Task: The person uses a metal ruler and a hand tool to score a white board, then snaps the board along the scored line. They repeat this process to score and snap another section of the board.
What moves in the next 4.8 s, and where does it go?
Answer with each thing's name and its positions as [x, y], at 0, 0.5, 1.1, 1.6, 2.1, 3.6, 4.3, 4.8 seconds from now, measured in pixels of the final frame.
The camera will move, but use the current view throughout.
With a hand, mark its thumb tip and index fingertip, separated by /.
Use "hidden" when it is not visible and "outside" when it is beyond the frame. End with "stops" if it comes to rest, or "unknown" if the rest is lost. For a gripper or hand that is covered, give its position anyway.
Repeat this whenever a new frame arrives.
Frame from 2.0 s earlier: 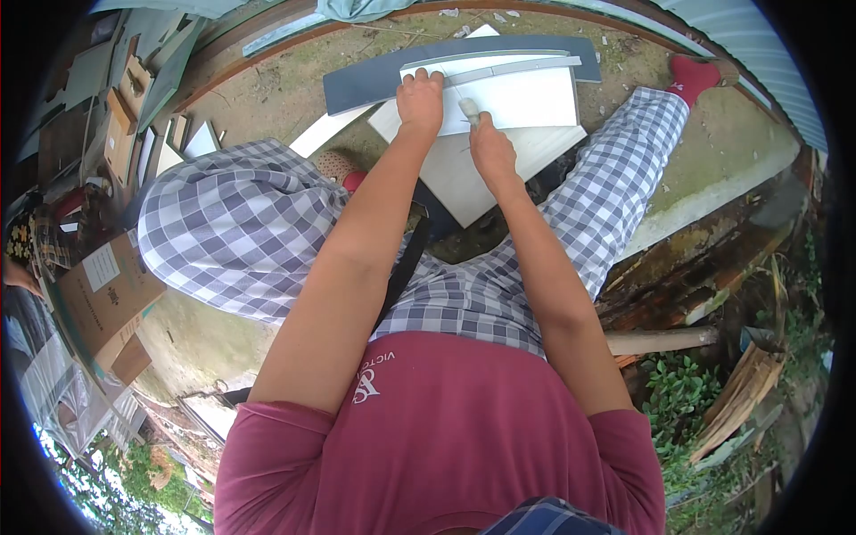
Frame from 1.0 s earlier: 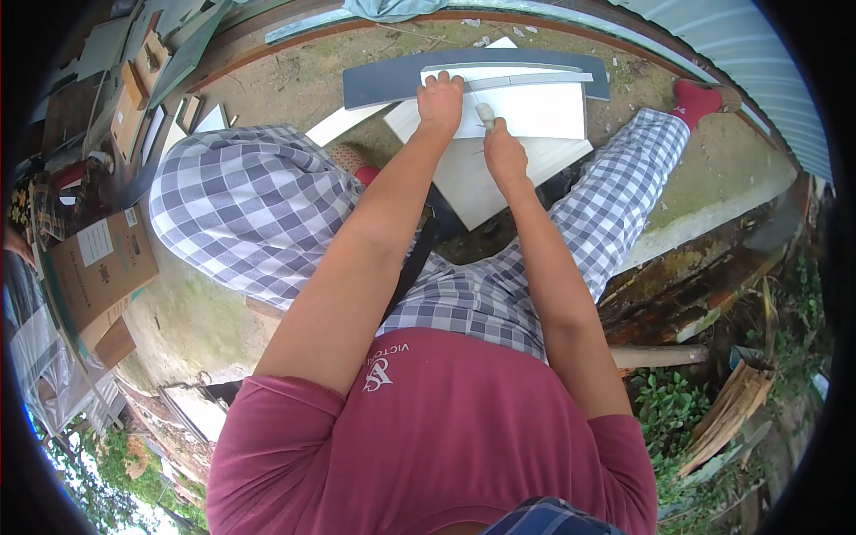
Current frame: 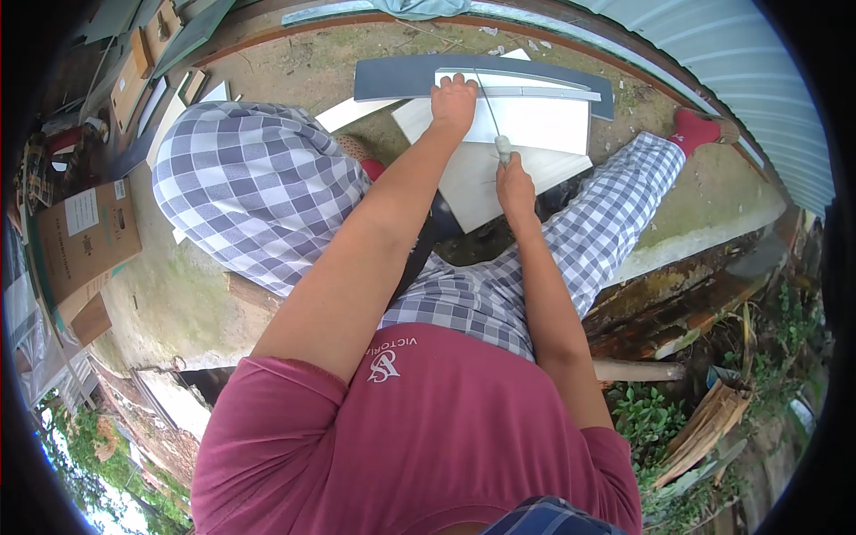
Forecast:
thin hand saw with pale handle: [502, 140] [503, 142] [500, 137] [507, 138] [504, 132] [508, 141] [497, 112] [501, 124]
right hand: [500, 164]/[510, 160] [501, 164]/[511, 160] [500, 158]/[507, 157] [505, 160]/[516, 154] [507, 152]/[514, 149] [507, 163]/[517, 159] [499, 133]/[510, 130] [504, 146]/[512, 144]

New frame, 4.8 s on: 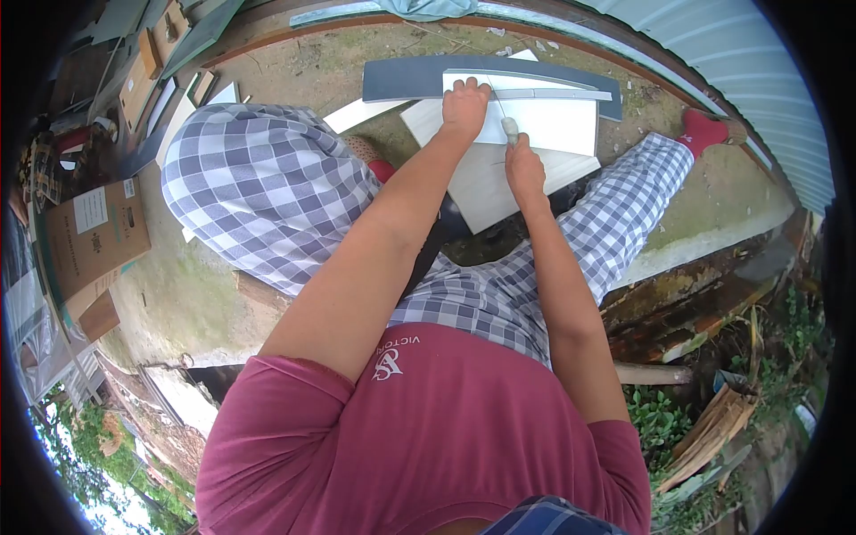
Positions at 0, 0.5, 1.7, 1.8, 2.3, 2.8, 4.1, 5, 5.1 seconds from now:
thin hand saw with pale handle: [508, 124] [517, 147] [518, 149] [514, 136] [516, 145] [516, 146] [511, 134] [517, 134] [521, 132]
right hand: [511, 146]/[519, 144] [517, 169]/[526, 165] [517, 169]/[528, 166] [515, 157]/[525, 154] [517, 166]/[526, 164] [516, 165]/[524, 163] [510, 156]/[520, 154] stops

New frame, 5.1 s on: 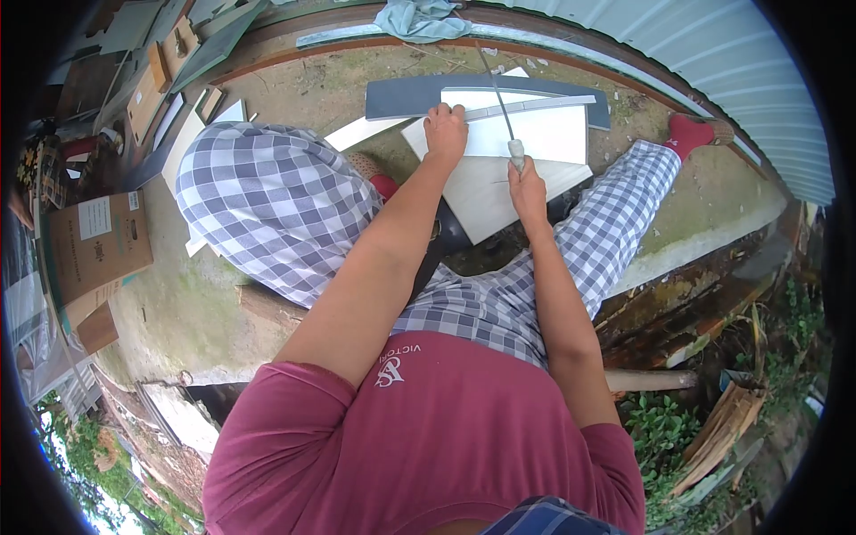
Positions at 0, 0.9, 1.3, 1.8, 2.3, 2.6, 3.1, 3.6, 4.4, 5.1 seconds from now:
thin hand saw with pale handle: [515, 144] [516, 143] [515, 144] [516, 145] [498, 147] [502, 151] [499, 152] [508, 144] stops
left hand: [464, 127]/[460, 113] [474, 117]/[468, 101] [476, 116]/[468, 101] [476, 116]/[470, 101] [476, 124]/[479, 112] [478, 128]/[479, 115] [480, 125]/[480, 112] [478, 128]/[479, 114] [478, 126]/[477, 114] [467, 117]/[473, 103]
right hand: [510, 166]/[519, 164] [513, 164]/[521, 162] [511, 164]/[519, 163] [511, 164]/[520, 162] [493, 168]/[503, 166] [495, 173]/[505, 170] [493, 176]/[502, 174] [501, 166]/[510, 164] stops

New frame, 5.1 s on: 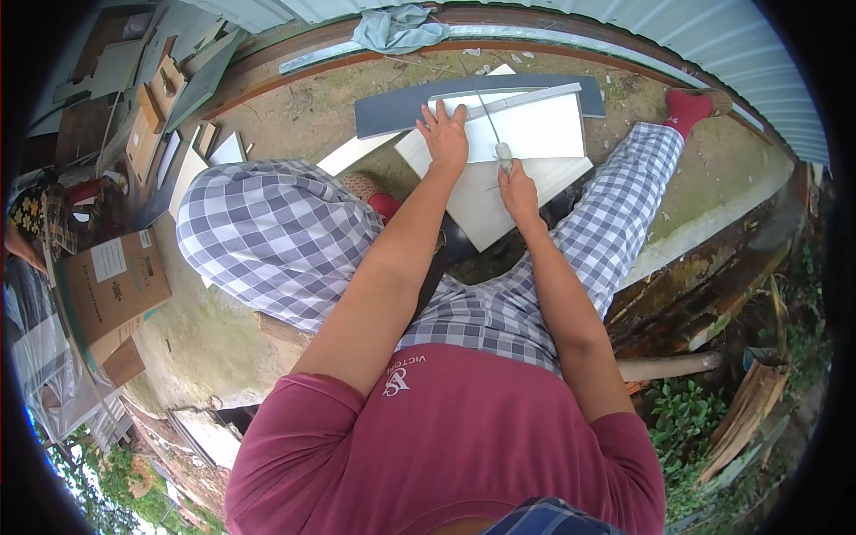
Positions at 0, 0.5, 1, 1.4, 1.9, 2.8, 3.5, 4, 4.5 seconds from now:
thin hand saw with pale handle: [502, 147] [503, 148] [508, 147] [506, 147] [504, 148] [505, 148] [509, 164] [506, 160] [497, 138]
right hand: [501, 171]/[511, 167] [504, 172]/[515, 167] [509, 169]/[519, 165] [506, 170]/[517, 165] [505, 170]/[516, 165] [506, 170]/[516, 166] [511, 187]/[519, 184] [507, 184]/[515, 182] [498, 160]/[508, 159]

